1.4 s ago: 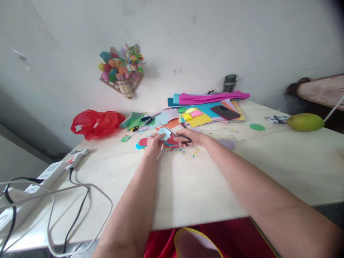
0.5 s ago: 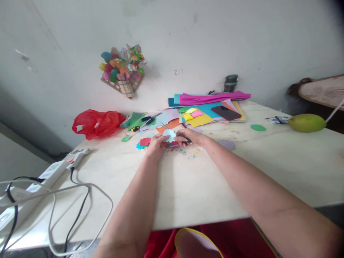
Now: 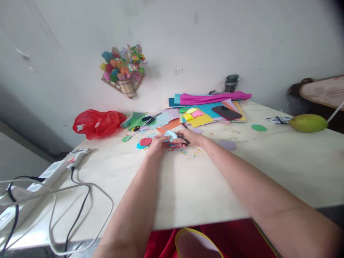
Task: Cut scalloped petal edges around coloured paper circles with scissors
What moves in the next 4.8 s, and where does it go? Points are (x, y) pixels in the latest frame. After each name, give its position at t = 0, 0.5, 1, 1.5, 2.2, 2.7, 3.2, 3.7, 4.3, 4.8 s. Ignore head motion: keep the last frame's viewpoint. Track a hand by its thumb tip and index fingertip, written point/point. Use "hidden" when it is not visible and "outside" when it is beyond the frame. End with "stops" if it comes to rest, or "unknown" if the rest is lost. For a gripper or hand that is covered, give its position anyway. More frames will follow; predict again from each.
black-handled scissors: (179, 137) (179, 136) (183, 126) (181, 126) (181, 127) (178, 129) (178, 133) (178, 136) stops
light blue paper flower: (171, 135) (171, 133) (174, 137) (174, 138) (174, 139) (169, 134) (164, 132) stops
left hand: (171, 137)/(170, 137) (170, 136)/(168, 137) (174, 139)/(172, 139) (174, 139)/(172, 140) (174, 139)/(172, 139) (170, 135)/(169, 134) (165, 133)/(164, 132) stops
right hand: (172, 143)/(173, 141) (172, 142)/(176, 139) (177, 132)/(180, 128) (178, 133)/(177, 127) (177, 133)/(178, 128) (174, 136)/(174, 131) (174, 136)/(178, 138) (173, 140)/(178, 142) stops

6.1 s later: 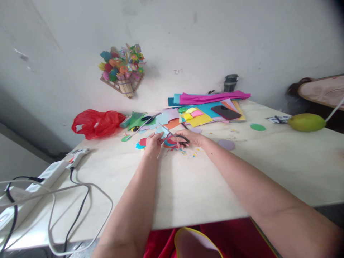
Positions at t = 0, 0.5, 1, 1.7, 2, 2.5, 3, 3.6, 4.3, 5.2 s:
black-handled scissors: (175, 135) (175, 135) (175, 135) (176, 134) (176, 134) (177, 134) (177, 135) (176, 131) (179, 127) (177, 133)
light blue paper flower: (162, 131) (162, 132) (162, 132) (164, 133) (166, 133) (167, 134) (168, 134) (168, 134) (171, 135) (164, 132)
left hand: (164, 133)/(161, 133) (164, 133)/(161, 133) (164, 133)/(163, 132) (165, 133)/(164, 133) (166, 134)/(164, 133) (167, 135)/(166, 134) (168, 135)/(165, 135) (168, 135)/(165, 136) (171, 137)/(169, 137) (165, 132)/(164, 132)
right hand: (170, 140)/(176, 142) (170, 140)/(176, 142) (170, 140)/(175, 142) (170, 140)/(175, 140) (171, 140)/(175, 140) (171, 140)/(175, 140) (170, 141)/(174, 140) (171, 138)/(175, 136) (176, 134)/(176, 128) (172, 136)/(177, 139)

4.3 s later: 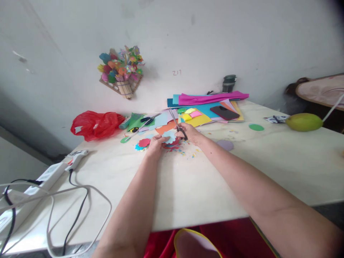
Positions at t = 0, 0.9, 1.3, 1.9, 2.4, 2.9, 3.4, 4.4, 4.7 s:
black-handled scissors: (178, 128) (177, 134) (178, 135) stops
light blue paper flower: (170, 136) (163, 133) stops
left hand: (170, 137)/(168, 138) (165, 133)/(163, 133) stops
right hand: (175, 135)/(175, 129) (171, 137)/(176, 140) (172, 138)/(177, 141) (173, 140)/(178, 143) stops

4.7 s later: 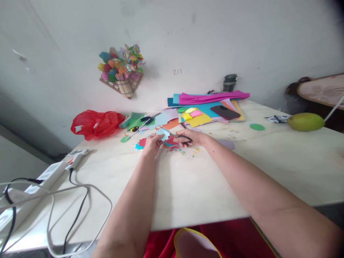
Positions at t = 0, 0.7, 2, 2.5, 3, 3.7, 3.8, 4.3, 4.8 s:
black-handled scissors: (177, 136) (177, 136) (177, 137) (177, 137) (177, 136) (183, 131) (184, 132) (180, 136) (182, 140)
right hand: (173, 142)/(178, 143) (172, 142)/(177, 142) (170, 143)/(173, 142) (170, 144)/(173, 142) (171, 143)/(173, 141) (175, 135)/(180, 134) (177, 136)/(183, 136) (180, 139)/(182, 136) (178, 132)/(178, 134)

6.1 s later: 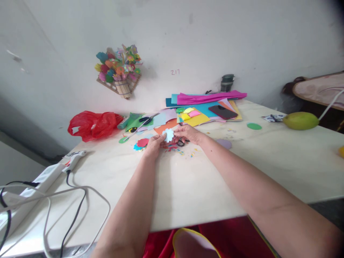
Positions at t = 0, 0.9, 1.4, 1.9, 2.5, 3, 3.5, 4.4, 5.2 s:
black-handled scissors: (180, 140) (180, 140) (180, 140) (180, 140) (180, 140) (177, 139) (177, 138) (174, 131) (171, 129)
light blue paper flower: (168, 135) (169, 136) (171, 131) (180, 129) (181, 134) hidden hidden (186, 138) hidden
lilac paper flower: hidden hidden (170, 137) (167, 134) (165, 132) (165, 131) (164, 131) (165, 129) (165, 128)
right hand: (173, 135)/(171, 137) (174, 137)/(167, 132) (171, 135)/(171, 134) (184, 131)/(183, 132) (181, 135)/(182, 133) (181, 143)/(178, 138) (180, 142)/(177, 138) (177, 135)/(171, 128) (171, 135)/(168, 129)

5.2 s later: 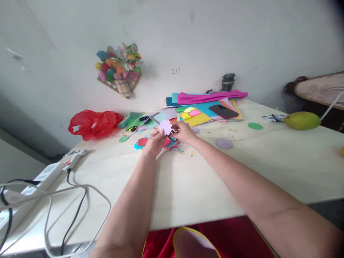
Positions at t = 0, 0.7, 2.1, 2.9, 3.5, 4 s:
black-handled scissors: (171, 128) (176, 129) (178, 126) (176, 132) stops
right hand: (171, 135)/(169, 128) (173, 131)/(170, 127) (173, 132)/(173, 126) (171, 133)/(177, 139) stops

